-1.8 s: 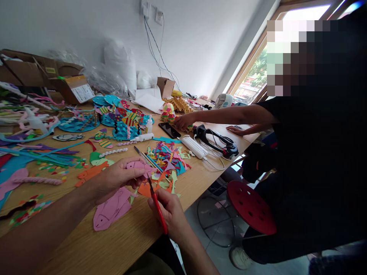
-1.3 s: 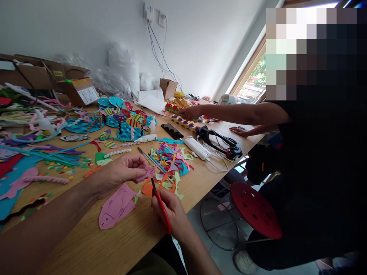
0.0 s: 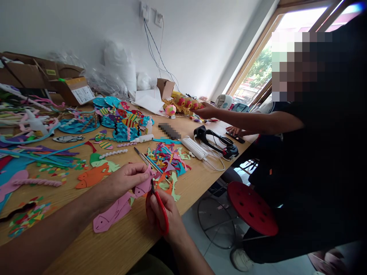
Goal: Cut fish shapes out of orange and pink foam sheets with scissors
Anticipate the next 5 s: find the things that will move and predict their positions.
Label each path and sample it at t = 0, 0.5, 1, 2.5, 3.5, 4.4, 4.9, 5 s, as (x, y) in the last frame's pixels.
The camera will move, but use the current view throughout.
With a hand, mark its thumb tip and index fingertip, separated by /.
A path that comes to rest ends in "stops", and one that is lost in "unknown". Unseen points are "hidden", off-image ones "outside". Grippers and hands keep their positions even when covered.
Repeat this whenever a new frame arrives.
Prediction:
red-handled scissors: (159, 205) (159, 204) (159, 206) (159, 208) (175, 173) (170, 161) stops
small pink foam fish: (144, 183) (145, 184) (145, 186) (141, 190) (142, 174) (148, 168) (142, 155) (141, 155)
left hand: (155, 172)/(151, 181) (155, 174)/(149, 182) (155, 174)/(149, 184) (154, 179)/(145, 186) (154, 169)/(147, 173) (150, 163)/(150, 155) (151, 159)/(148, 163) (149, 158)/(144, 165)
right hand: (150, 193)/(150, 210) (151, 193)/(155, 209) (150, 194)/(155, 209) (147, 196)/(155, 212) (169, 166)/(167, 181) (156, 168)/(163, 163) (153, 162)/(159, 160) (155, 162)/(161, 160)

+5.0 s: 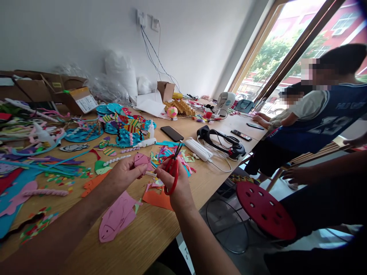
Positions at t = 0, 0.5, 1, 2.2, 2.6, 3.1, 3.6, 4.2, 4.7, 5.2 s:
red-handled scissors: (173, 166) (170, 167) (162, 200) (161, 200) (161, 199) (162, 200) (162, 199) (171, 190) (172, 167) (171, 168)
left hand: (150, 165)/(146, 172) (150, 170)/(140, 180) (149, 165)/(146, 170) (151, 166)/(150, 167) (152, 167)/(151, 168) (153, 168)/(152, 169) (155, 168)/(153, 169) (152, 168)/(151, 170) (156, 174)/(151, 181) (153, 171)/(151, 179)
right hand: (156, 169)/(163, 166) (154, 170)/(160, 167) (153, 195)/(161, 204) (144, 194)/(160, 205) (148, 195)/(160, 205) (148, 193)/(161, 206) (148, 195)/(163, 205) (155, 189)/(163, 191) (154, 176)/(163, 169) (153, 173)/(162, 169)

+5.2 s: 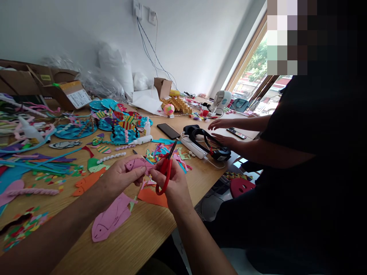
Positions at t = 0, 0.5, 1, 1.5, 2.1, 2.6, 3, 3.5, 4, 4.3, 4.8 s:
red-handled scissors: (167, 166) (165, 165) (165, 164) (165, 163) (173, 202) (170, 205) (169, 205) (169, 205) (169, 206) (177, 187) (166, 168)
small pink foam fish: (138, 166) (140, 166) (140, 168) (141, 167) (132, 175) (130, 180) (131, 181) (130, 181) (130, 180) (133, 169) (139, 168)
left hand: (148, 168)/(146, 177) (149, 169)/(146, 177) (152, 170)/(149, 177) (151, 169)/(150, 176) (141, 182)/(142, 186) (140, 189)/(138, 192) (139, 190)/(138, 193) (140, 192)/(138, 194) (140, 188)/(139, 192) (142, 174)/(139, 182) (147, 170)/(145, 177)
right hand: (148, 170)/(158, 167) (146, 173)/(157, 167) (148, 174)/(158, 167) (149, 171)/(157, 165) (159, 207)/(172, 211) (154, 209)/(169, 213) (153, 209)/(169, 213) (155, 211)/(169, 214) (157, 209)/(173, 208) (165, 198)/(169, 193) (147, 176)/(158, 169)

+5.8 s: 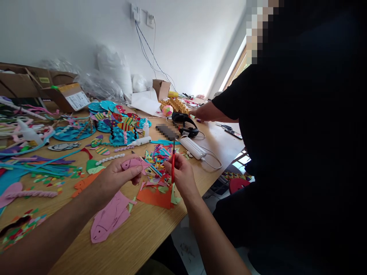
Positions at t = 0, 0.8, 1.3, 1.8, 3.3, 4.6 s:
red-handled scissors: (173, 163) (164, 161) (159, 188) (154, 196) (155, 197) (156, 199)
small pink foam fish: (135, 165) (138, 159) (129, 152) (131, 155) (134, 157) (137, 160)
left hand: (143, 168)/(140, 177) (143, 161)/(142, 171) (140, 162)/(136, 166) (143, 164)/(140, 167) (146, 167)/(143, 170) (145, 169)/(143, 173)
right hand: (163, 163)/(169, 163) (148, 164)/(157, 162) (147, 181)/(154, 194) (143, 189)/(149, 200) (145, 191)/(152, 202) (144, 192)/(154, 206)

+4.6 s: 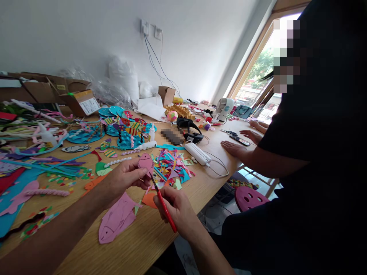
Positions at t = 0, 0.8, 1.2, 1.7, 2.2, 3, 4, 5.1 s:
small pink foam fish: (146, 163) (146, 166) (145, 167) (146, 171) (148, 174) (148, 176) (147, 178) (150, 180)
right hand: (151, 195)/(161, 209) (149, 196)/(164, 208) (151, 194)/(160, 208) (153, 188)/(157, 208) (154, 189)/(157, 209) (153, 189)/(156, 206) (149, 193)/(158, 209) (151, 189)/(154, 207)

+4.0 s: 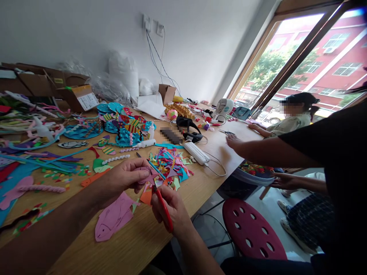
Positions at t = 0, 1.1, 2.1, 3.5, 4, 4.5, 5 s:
small pink foam fish: (147, 176) (149, 178) (148, 181) (148, 184) (147, 185) (152, 184) (154, 183)

